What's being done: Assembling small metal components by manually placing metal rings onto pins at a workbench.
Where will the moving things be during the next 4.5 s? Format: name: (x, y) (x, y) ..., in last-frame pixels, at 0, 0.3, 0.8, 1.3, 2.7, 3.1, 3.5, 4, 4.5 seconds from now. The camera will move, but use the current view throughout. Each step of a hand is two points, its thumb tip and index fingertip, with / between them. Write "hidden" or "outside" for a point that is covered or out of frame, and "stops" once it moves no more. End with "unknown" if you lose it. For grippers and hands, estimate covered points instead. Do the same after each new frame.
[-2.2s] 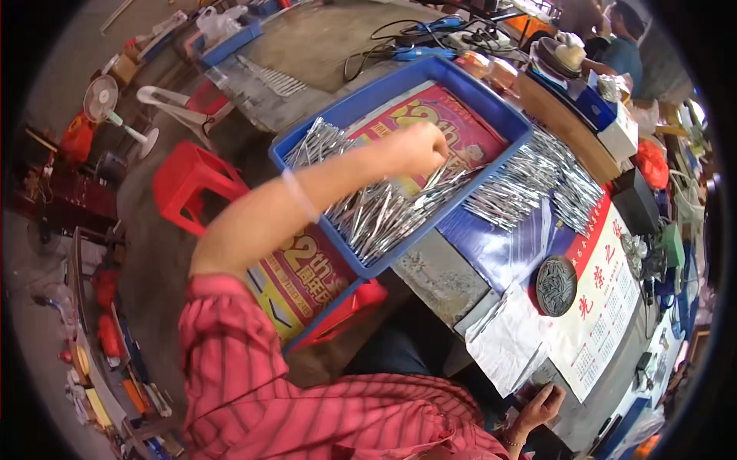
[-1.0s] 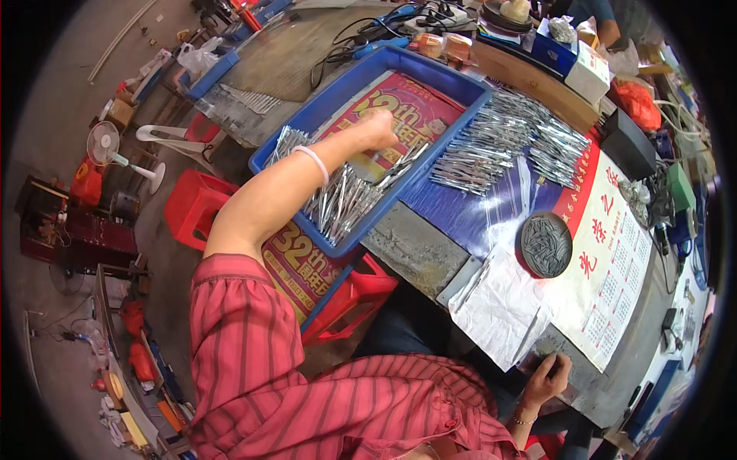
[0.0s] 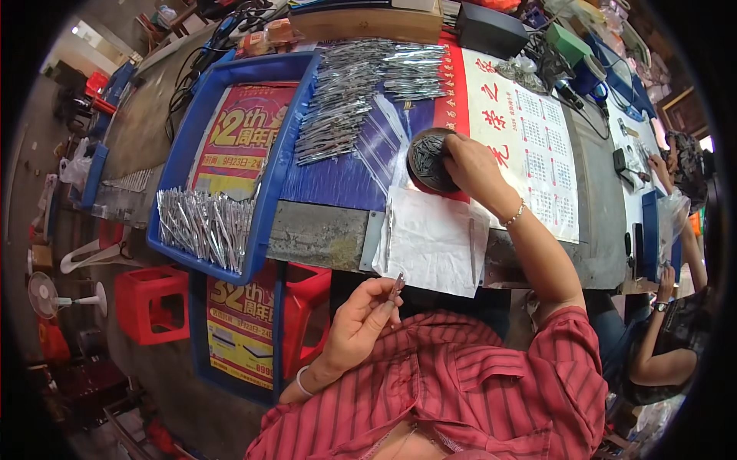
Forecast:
slim silver metal rod: (396, 287) (416, 288) (427, 286) (437, 299) (493, 287) (465, 307) (456, 310) (465, 316) (466, 322)
short dark gray pin: hidden hidden hidden hidden (517, 279) (482, 303) (468, 309) hidden hidden
left hand: (392, 308)/(397, 284) (412, 304)/(420, 286) (421, 301)/(432, 286) (427, 308)/(438, 297) (487, 291)/(494, 284) (457, 310)/(463, 300) (439, 311)/(450, 302) (444, 321)/(460, 307) (445, 328)/(461, 313)
right hand: (452, 157)/(454, 152) (460, 153)/(460, 145) (466, 192)/(461, 189) (465, 280)/(453, 275) (528, 277)/(532, 260) (492, 300)/(496, 285) (476, 309)/(488, 291) (481, 319)/(487, 307) (484, 325)/(486, 315)

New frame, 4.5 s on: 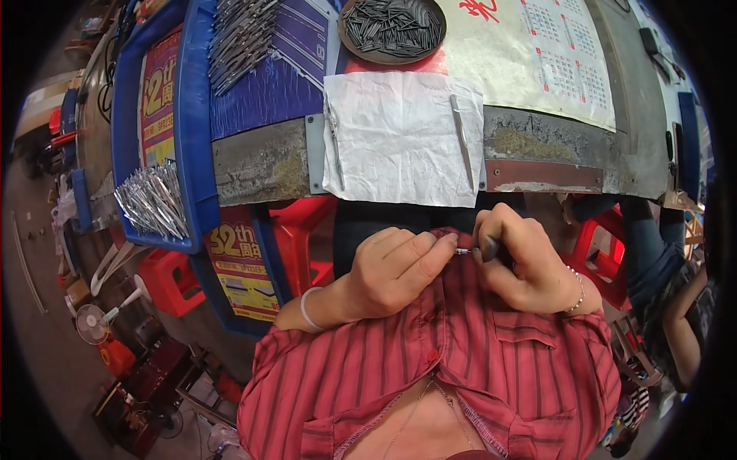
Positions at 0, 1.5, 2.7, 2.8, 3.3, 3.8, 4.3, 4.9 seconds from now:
slim silver metal rod: (459, 251) (441, 238) (450, 227) (448, 224) (429, 250) (431, 248) (430, 247) (428, 232)
left hand: (434, 257)/(450, 239) (452, 243)/(447, 228) (444, 237)/(443, 228) (441, 232)/(444, 229) (434, 219)/(447, 237) (436, 218)/(450, 237) unknown
right hand: (486, 255)/(488, 243) (481, 223)/(485, 217) (461, 221)/(470, 222) (466, 216)/(470, 216) (466, 198)/(465, 199) (461, 203)/(462, 207) (459, 203)/(460, 207) (464, 192)/(456, 193)

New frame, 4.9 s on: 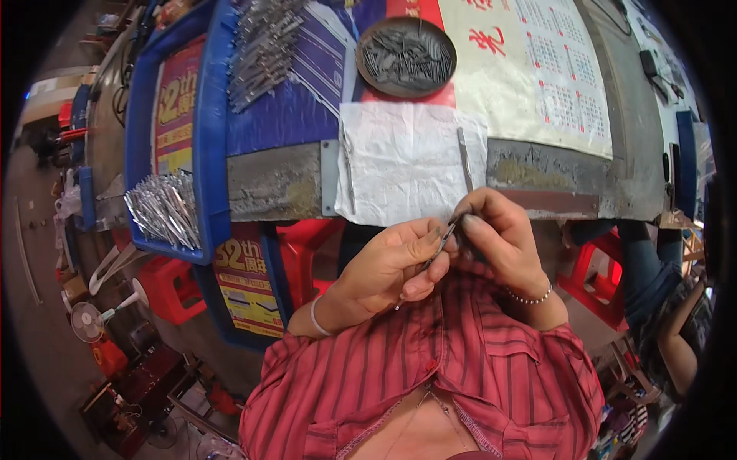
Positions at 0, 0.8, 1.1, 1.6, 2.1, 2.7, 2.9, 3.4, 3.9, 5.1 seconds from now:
slim silver metal rod: (432, 256) outside hidden hidden hidden hidden hidden hidden hidden hidden
slim silver metal rod: hidden hidden hidden hidden hidden hidden hidden hidden (297, 269) (399, 225)
left hand: (435, 230)/(450, 246) outside outside (212, 139)/(214, 123) (150, 175)/(150, 167) (213, 123)/(209, 126) (213, 121)/(210, 128) (164, 143)/(166, 137) (308, 273)/(306, 267) (400, 248)/(408, 213)
right hand: (467, 220)/(458, 220) (509, 192)/(523, 183) (507, 188)/(517, 182) (523, 181)/(523, 177) (523, 170)/(523, 166) (523, 162)/(524, 161) (522, 163)/(524, 164) (521, 172)/(522, 169) (439, 66)/(436, 48) (462, 186)/(455, 175)

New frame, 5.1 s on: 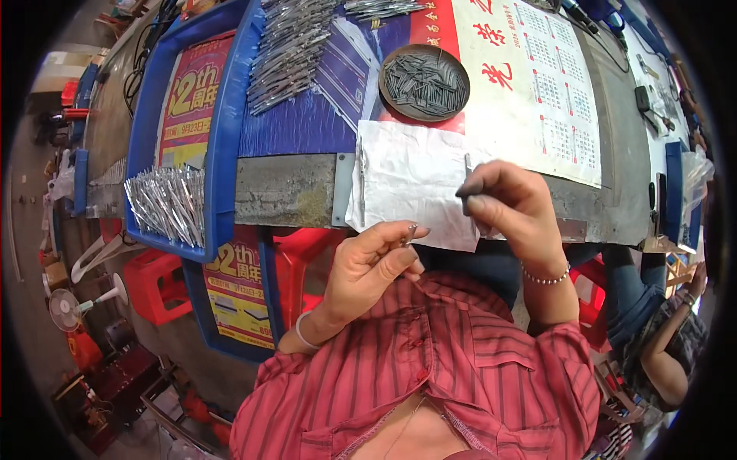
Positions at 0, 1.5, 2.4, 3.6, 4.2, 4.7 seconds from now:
slim silver metal rod: (409, 237) (438, 253) (437, 262) (434, 257) (438, 252) (372, 158)
left hand: (409, 258)/(417, 227) (429, 267)/(432, 246) (434, 269)/(444, 270) (427, 249)/(449, 257) (429, 241)/(452, 251) (365, 150)/(384, 140)
right hand: (471, 203)/(465, 194) (464, 251)/(468, 233) (460, 245)/(458, 241) (456, 223)/(458, 234) (457, 217)/(459, 230) (526, 191)/(526, 180)

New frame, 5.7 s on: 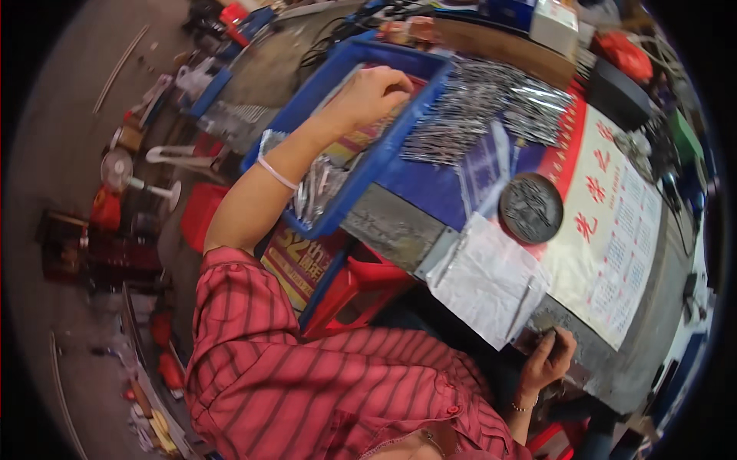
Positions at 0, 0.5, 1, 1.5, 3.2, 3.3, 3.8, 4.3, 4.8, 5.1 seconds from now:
slim silver metal rod: hidden hidden hidden (428, 303) (486, 330) (485, 331) (486, 327) (484, 323) stops
left hand: (406, 96)/(409, 89) (363, 150)/(361, 148) (337, 117)/(341, 101) (427, 308)/(443, 275) (474, 335)/(482, 328) (474, 335)/(481, 328) (474, 332)/(483, 319) (465, 328)/(478, 315) stops
right hand: (552, 335)/(553, 333) (560, 328)/(561, 326) (553, 306)/(558, 299) (544, 216)/(548, 205) (513, 320)/(512, 319) (512, 320)/(512, 319) (502, 328)/(501, 325) (501, 323)/(499, 321) stops

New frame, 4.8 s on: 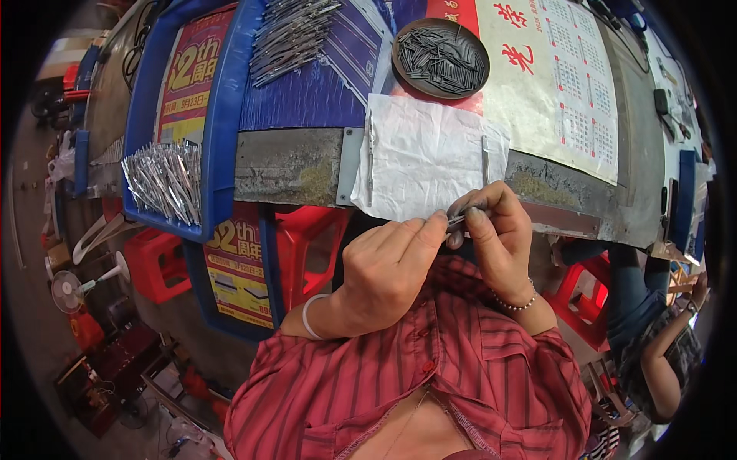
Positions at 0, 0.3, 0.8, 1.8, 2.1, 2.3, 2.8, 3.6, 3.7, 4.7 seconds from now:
slim silver metal rod: (451, 221) (454, 219) (461, 205) (475, 202) (468, 204) (462, 204) (470, 191) hidden hidden hidden
left hand: (433, 238)/(438, 217) (433, 235)/(438, 212) (441, 223)/(448, 203) (452, 216)/(465, 197) (442, 221)/(454, 202) (439, 221)/(451, 202) (444, 210)/(456, 185) outside outside (233, 102)/(223, 111)
right hand: (473, 212)/(467, 210) (473, 210)/(468, 208) (480, 198)/(473, 198) (493, 190)/(489, 194) (486, 193)/(481, 196) (482, 193)/(476, 194) (490, 182)/(482, 178) (551, 198)/(557, 191) (552, 197)/(557, 191) (562, 182)/(560, 180)

